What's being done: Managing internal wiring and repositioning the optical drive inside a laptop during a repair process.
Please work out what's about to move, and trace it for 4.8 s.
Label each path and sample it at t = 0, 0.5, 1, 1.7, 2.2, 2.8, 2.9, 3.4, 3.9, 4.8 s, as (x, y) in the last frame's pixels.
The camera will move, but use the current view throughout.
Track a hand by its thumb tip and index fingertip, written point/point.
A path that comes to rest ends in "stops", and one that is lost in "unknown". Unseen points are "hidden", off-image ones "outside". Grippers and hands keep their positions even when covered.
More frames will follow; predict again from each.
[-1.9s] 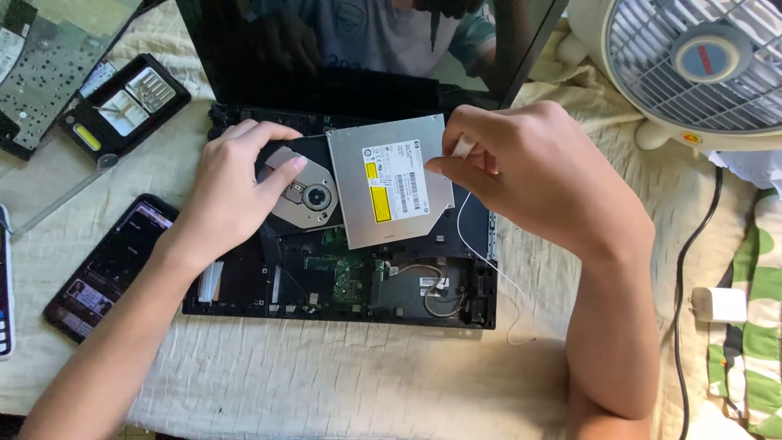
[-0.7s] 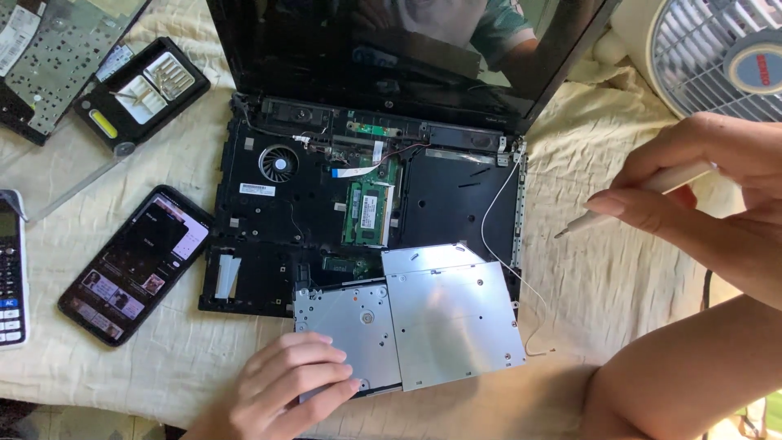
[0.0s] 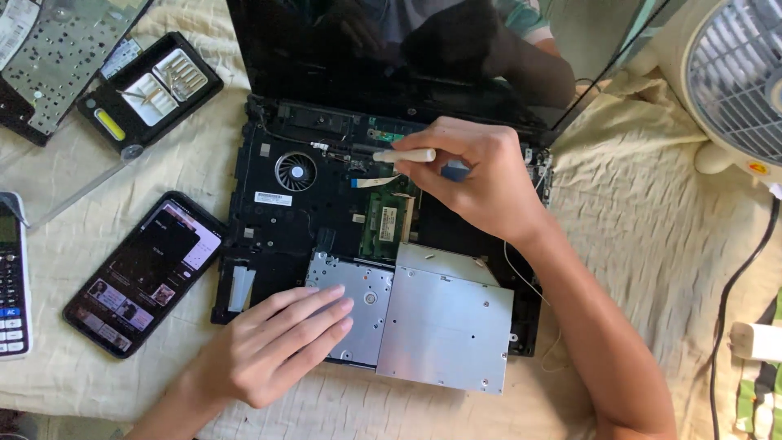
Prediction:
silver optical drive: (413, 318) (410, 315) (407, 320) (410, 304) (409, 277) (434, 256) (436, 250) (427, 241) stops
white precision screwdriver: (403, 155) (395, 155) (403, 151) (442, 178) (462, 184) (465, 200) (463, 201) (438, 250) (406, 243) (392, 245)
left hand: (335, 335)/(347, 321) (335, 328)/(344, 317) (333, 331)/(321, 308) (330, 301)/(328, 311) (337, 294)/(329, 305) (364, 276)/(366, 277) (376, 294)/(368, 279) (376, 274)/(373, 215) (382, 281)/(378, 264) (341, 263)/(337, 254)
right hand: (398, 163)/(391, 150) (393, 165)/(386, 148) (398, 162)/(396, 146) (436, 186)/(433, 171) (451, 197)/(447, 177) (449, 214)/(452, 196) (449, 214)/(451, 197) (425, 259)/(421, 256) (395, 253)/(396, 250) (391, 264)/(389, 240)

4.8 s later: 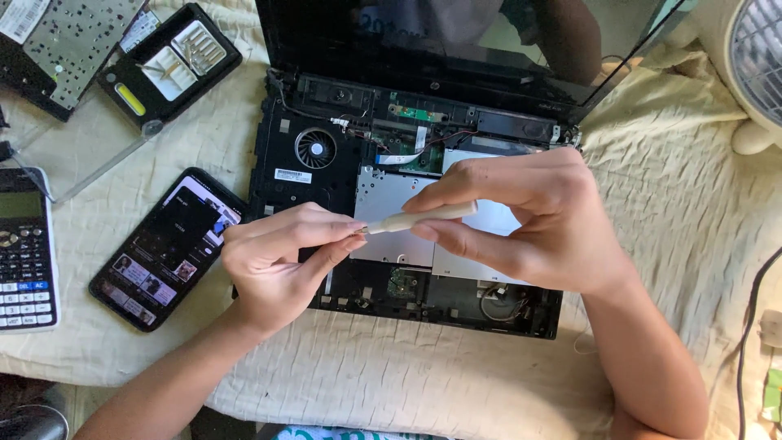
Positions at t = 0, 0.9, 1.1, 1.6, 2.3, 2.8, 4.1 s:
silver optical drive: (447, 220) (447, 220) (447, 220) (447, 220) (458, 209) (459, 210) (459, 200)
white precision screwdriver: (418, 218) (409, 213) (400, 199) (445, 235) (419, 263) (419, 264) hidden
left hand: (363, 238)/(358, 228) (361, 226)/(355, 218) (349, 217)/(341, 212) (388, 265)/(368, 194) (402, 268)/(409, 242) (405, 269)/(409, 245) (404, 254)/(422, 240)
right hand: (417, 236)/(415, 212) (409, 235)/(402, 203) (405, 206)/(394, 195) (427, 241)/(428, 246) (406, 275)/(414, 269) (403, 271)/(426, 267) (422, 257)/(423, 275)

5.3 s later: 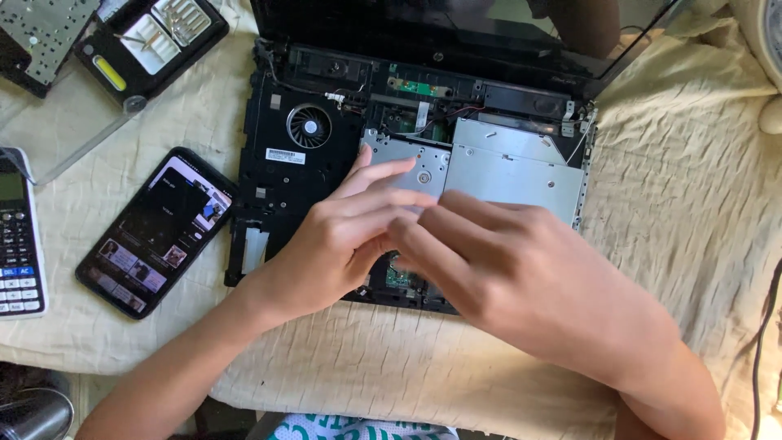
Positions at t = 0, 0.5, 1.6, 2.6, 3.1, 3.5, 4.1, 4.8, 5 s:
silver optical drive: (464, 181) (462, 179) (463, 204) (476, 208) (481, 204) (504, 201) (477, 188) (449, 189) (451, 183)
white precision screwdriver: hidden hidden (453, 224) (466, 215) (663, 133) (629, 74) (650, 276) hidden hidden
left hand: (407, 230)/(429, 204) (396, 242)/(413, 166) (336, 191)/(394, 201) (419, 263)/(425, 216) (435, 270)/(436, 165) (421, 256)/(431, 173) (362, 268)/(388, 163) (353, 253)/(367, 170) (331, 188)/(347, 170)
right hand: (406, 248)/(418, 249) (404, 225)/(479, 261) (454, 202)/(453, 207) (473, 195)/(490, 212) (695, 121)/(655, 110) (726, 136)/(688, 111) (611, 259)/(565, 262) (524, 275)/(518, 234) (541, 268)/(527, 231)

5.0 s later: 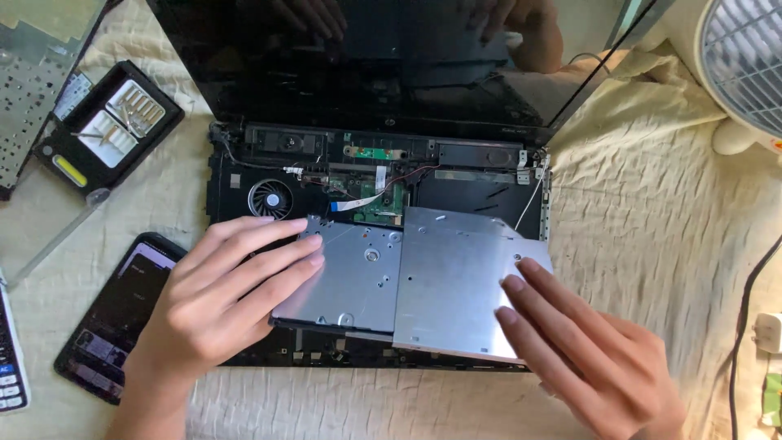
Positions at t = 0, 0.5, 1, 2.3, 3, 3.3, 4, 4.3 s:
silver optical drive: (411, 284) (420, 292) (439, 337) (397, 268) (399, 274) (406, 277) (433, 293) (454, 309)
white precision screwdriver: hidden hidden hidden (650, 243) (582, 267) (584, 261) (603, 270) (633, 287)
left hand: (304, 271)/(316, 257) (295, 258)/(293, 259) (256, 358)/(263, 293) (279, 223)/(268, 187) (307, 232)/(288, 201) (320, 244)/(303, 202) (338, 261)/(322, 218) (354, 292)/(341, 237)
right hand: (512, 337)/(494, 304) (569, 344)/(561, 319) (637, 393)/(614, 329) (604, 218)/(582, 230) (552, 251)/(564, 286) (545, 248)/(563, 288) (572, 278)/(594, 301) (597, 295)/(602, 313)

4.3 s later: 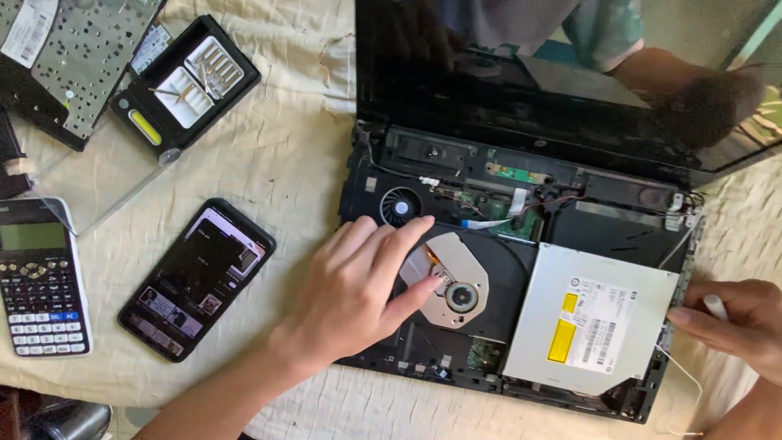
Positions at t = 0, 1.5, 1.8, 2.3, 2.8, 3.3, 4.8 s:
silver optical drive: (533, 308) (543, 295) stops
white precision screwdriver: (715, 307) outside outside outside outside outside outside
black smartphone: (197, 280) (198, 264) (208, 267) (185, 252) stops
left hand: (440, 280)/(429, 220) (258, 226)/(161, 147) (280, 223)/(230, 163) (260, 173)/(256, 156) (291, 177)/(290, 176) (286, 172)/(286, 177) (406, 241)/(383, 257)
right hand: (670, 309)/(671, 329) outside/(769, 224) outside unknown

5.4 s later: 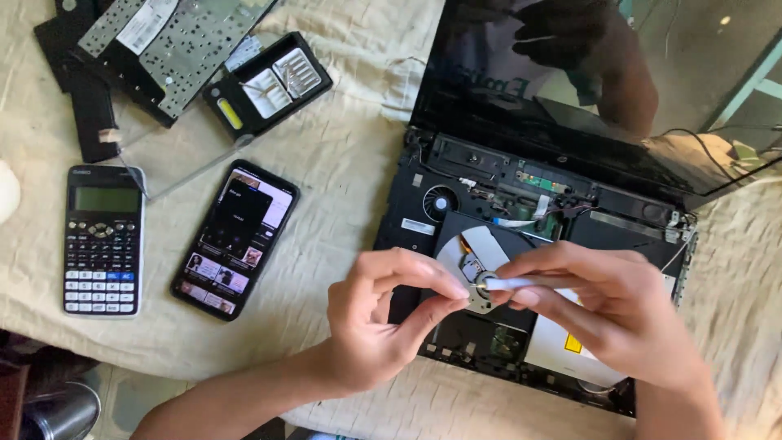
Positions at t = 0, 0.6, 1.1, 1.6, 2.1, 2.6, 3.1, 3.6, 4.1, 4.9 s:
white precision screwdriver: (525, 282) (510, 284) (507, 283) (505, 286) (509, 283) (509, 290) (517, 293) (519, 285) stops
left hand: (459, 303)/(429, 277) (451, 296)/(407, 264) (448, 301)/(401, 270) (447, 304)/(409, 282) (452, 303)/(419, 280) (449, 304)/(423, 288) (457, 302)/(440, 291) (457, 286)/(466, 280) (459, 273)/(465, 266) (463, 276)/(468, 272)
right hand: (521, 299)/(509, 280) (502, 296)/(485, 284) (506, 292)/(487, 285) (502, 293)/(485, 288) (508, 288)/(489, 282) (516, 295)/(491, 287) (520, 295)/(494, 288) (520, 288)/(496, 281) (512, 294)/(500, 274) (515, 292)/(496, 276)

